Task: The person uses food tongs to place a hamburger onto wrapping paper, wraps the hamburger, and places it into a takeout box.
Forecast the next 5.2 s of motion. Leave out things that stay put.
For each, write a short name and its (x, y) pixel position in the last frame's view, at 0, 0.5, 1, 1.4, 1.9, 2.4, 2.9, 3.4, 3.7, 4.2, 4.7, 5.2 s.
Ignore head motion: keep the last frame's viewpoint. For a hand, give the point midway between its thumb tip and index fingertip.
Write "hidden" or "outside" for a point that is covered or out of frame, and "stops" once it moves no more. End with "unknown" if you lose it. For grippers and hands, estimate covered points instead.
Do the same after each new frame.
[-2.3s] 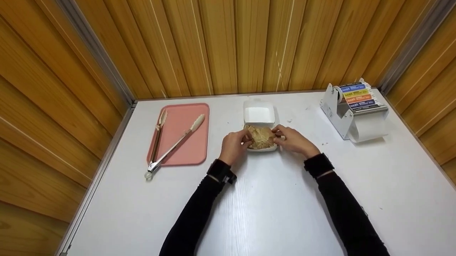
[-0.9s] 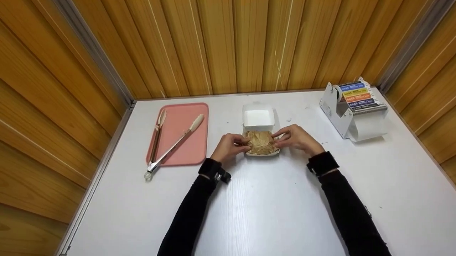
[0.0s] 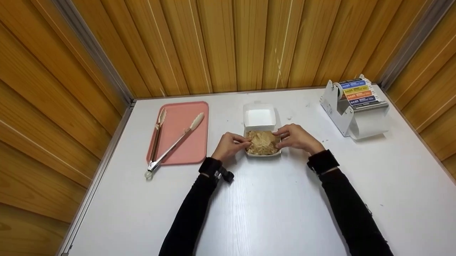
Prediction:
green and white takeout box: (261, 129) (259, 132) (260, 133) (260, 133) (261, 132) (262, 143) stops
left hand: (255, 146) (251, 139) (248, 138) (248, 138) (250, 135) (252, 139) (252, 142) (255, 148) (255, 148) (250, 149) (251, 154) (252, 150)
right hand: (278, 142) (278, 144) (277, 138) (276, 134) (278, 131) (278, 134) (281, 139) (279, 140) (278, 141) (282, 145) (278, 149) (277, 148)

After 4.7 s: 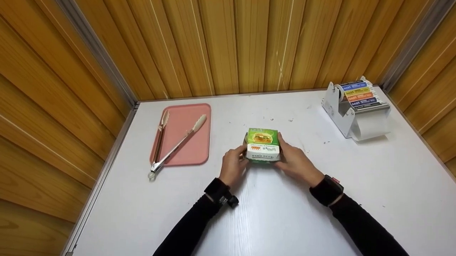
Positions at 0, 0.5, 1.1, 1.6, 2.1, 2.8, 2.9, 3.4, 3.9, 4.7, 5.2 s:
left hand: (253, 155) (254, 151) (259, 152) (258, 152) (256, 152) (256, 151) (256, 151) (258, 152) (260, 149) stops

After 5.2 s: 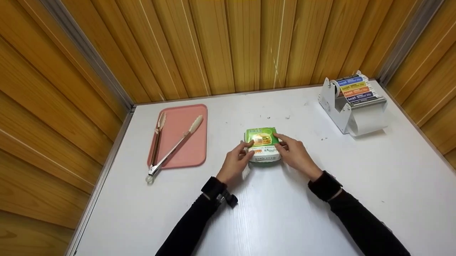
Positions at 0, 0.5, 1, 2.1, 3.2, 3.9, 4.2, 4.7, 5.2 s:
right hand: (279, 141) (276, 139) (272, 141) (268, 148) (269, 146) stops

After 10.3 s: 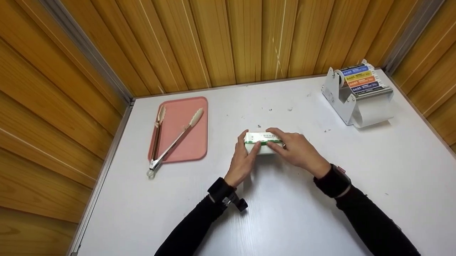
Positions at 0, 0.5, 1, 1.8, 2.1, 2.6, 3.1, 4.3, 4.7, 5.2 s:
left hand: (258, 138) (261, 141) (260, 141) (256, 141) (255, 142) (257, 144) (259, 146) (261, 149) (263, 151) (261, 156)

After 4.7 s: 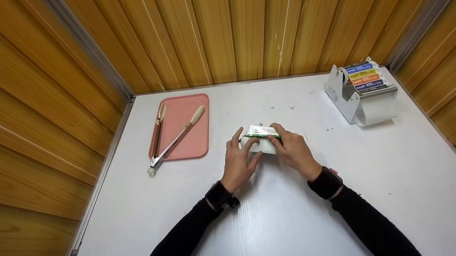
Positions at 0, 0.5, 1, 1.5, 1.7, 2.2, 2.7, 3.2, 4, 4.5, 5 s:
left hand: (264, 150) (263, 154) (259, 155) (250, 144) (250, 140) (253, 142) (250, 140) (250, 141) (253, 142) (249, 134) (247, 133)
right hand: (273, 136) (270, 137) (268, 140) (272, 136) (272, 137) (272, 138) (269, 141) (267, 146) (271, 138) (269, 134) (274, 129)

